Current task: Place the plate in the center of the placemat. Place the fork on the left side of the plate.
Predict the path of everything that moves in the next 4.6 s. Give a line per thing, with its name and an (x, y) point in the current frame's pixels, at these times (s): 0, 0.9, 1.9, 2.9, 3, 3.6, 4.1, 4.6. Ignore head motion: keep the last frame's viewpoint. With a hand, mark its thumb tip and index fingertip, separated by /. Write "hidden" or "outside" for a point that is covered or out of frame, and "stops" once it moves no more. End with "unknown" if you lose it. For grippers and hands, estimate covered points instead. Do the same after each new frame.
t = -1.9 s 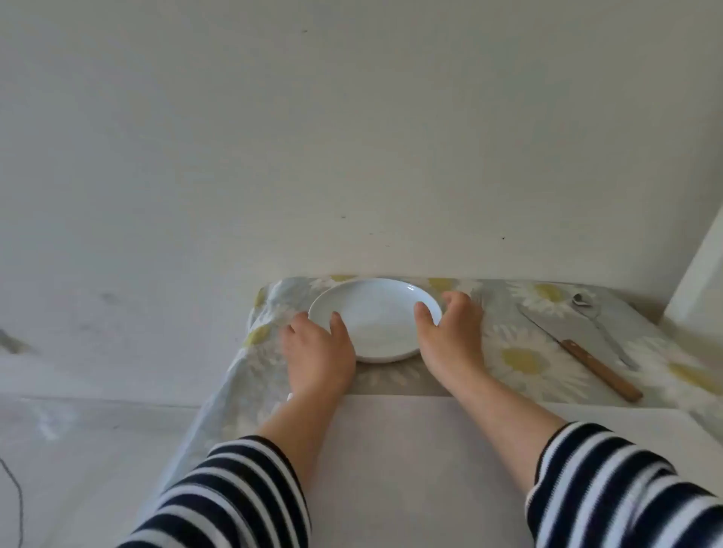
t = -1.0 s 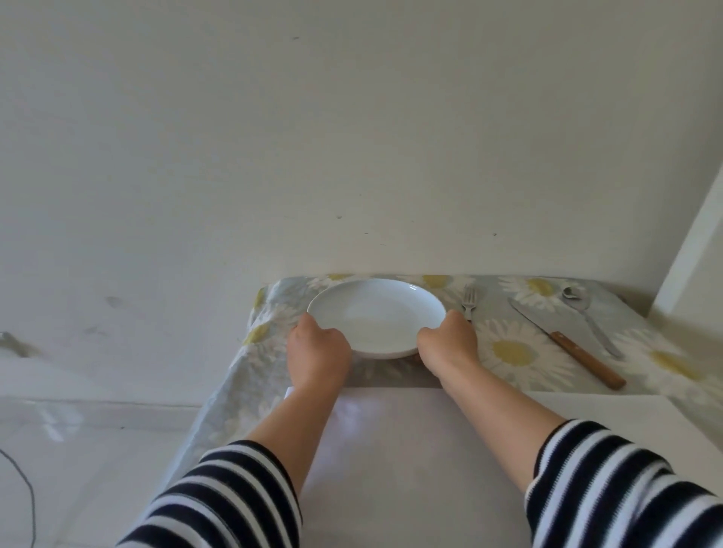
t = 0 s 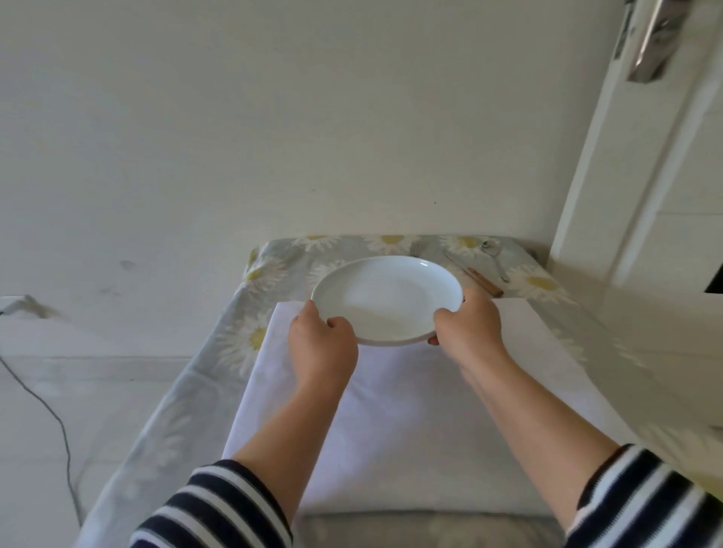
white round plate: (387, 299) (415, 372) (413, 374) (421, 374) stops
left hand: (326, 321)/(333, 313) (348, 405)/(349, 394) (344, 391)/(339, 393) (395, 283)/(383, 279) (397, 279)/(388, 280) (404, 274)/(392, 274) (402, 281)/(399, 287) (404, 279)/(401, 287)
right hand: (443, 321)/(441, 299) (485, 403)/(472, 377) (484, 392)/(496, 380) (448, 283)/(452, 294) (444, 274)/(445, 285) (427, 267)/(424, 274) (420, 271)/(412, 265) (415, 266)/(407, 264)

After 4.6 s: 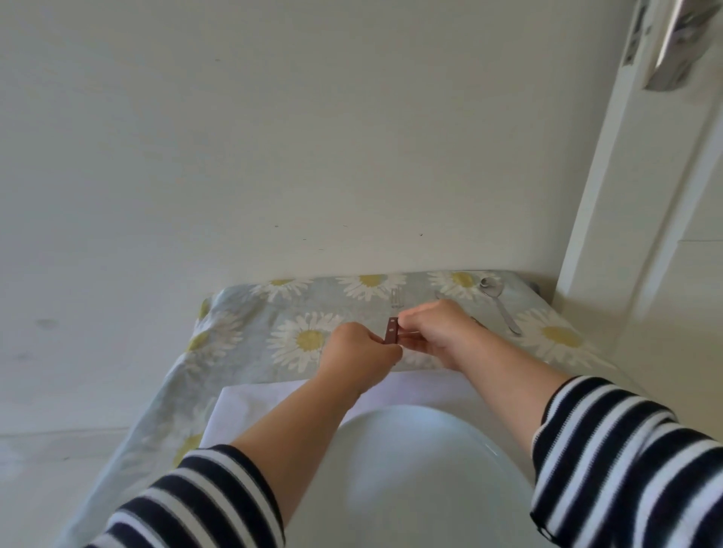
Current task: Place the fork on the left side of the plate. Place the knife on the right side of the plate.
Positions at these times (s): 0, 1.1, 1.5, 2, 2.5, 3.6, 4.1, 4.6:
fork with red-brown handle: (393, 319) (287, 403) (264, 457) (258, 486) (262, 492) (245, 454) stops
left hand: (392, 351)/(389, 359) (275, 512)/(258, 515) outside outside outside (267, 474)/(273, 478) (380, 377)/(379, 384) (444, 346)/(444, 360)
right hand: (404, 328)/(394, 323) (275, 439)/(276, 439) (239, 521)/(259, 487) outside/(245, 521) outside/(239, 525) (316, 461)/(317, 458) (431, 390)/(433, 395) (493, 356)/(491, 363)

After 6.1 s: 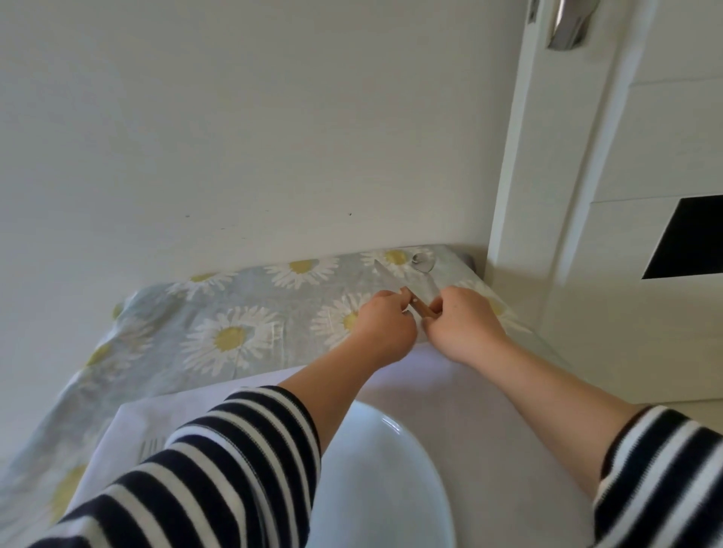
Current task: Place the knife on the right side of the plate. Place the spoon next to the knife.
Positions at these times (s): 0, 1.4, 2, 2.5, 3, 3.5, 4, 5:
knife with wooden handle: (411, 298) (465, 453) (459, 477) (457, 471) (455, 465) (445, 474) stops
left hand: (402, 307)/(410, 288) (465, 487)/(477, 468) (454, 494)/(450, 511) (455, 478)/(437, 499) (458, 466)/(438, 478) (444, 383)/(457, 391) (425, 313)/(433, 310) (415, 292)/(420, 279)
right hand: (433, 316)/(433, 327) (495, 516)/(501, 521) outside outside outside (496, 465)/(501, 480) (471, 357)/(475, 366) (433, 294)/(448, 292)

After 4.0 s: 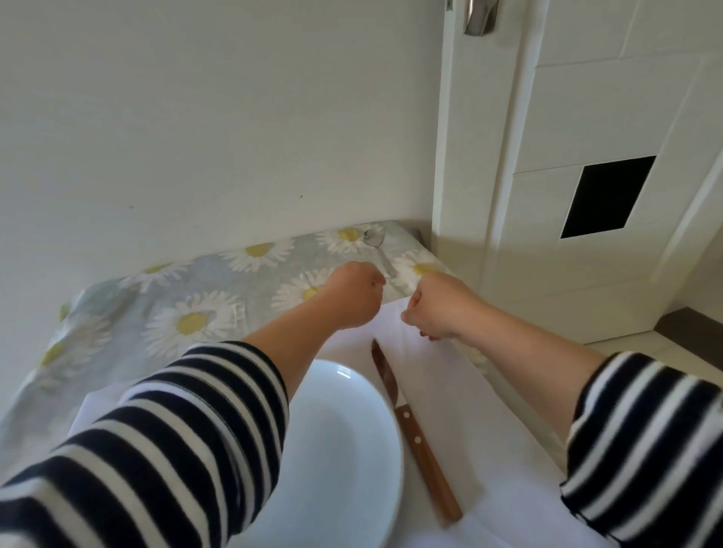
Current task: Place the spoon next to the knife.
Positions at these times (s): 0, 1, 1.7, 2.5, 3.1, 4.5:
metal spoon: (381, 251) (381, 251) (383, 251) (410, 281) (437, 339) (455, 384)
left hand: (374, 278)/(382, 276) (367, 264)/(371, 253) (373, 263)/(385, 247) (408, 281)/(412, 276) (437, 342)/(439, 334) (440, 385)/(448, 391)
right hand: (416, 312)/(419, 319) (383, 264)/(397, 262) (396, 262)/(398, 269) (424, 298)/(423, 299) (455, 366)/(459, 381) (477, 404)/(477, 415)

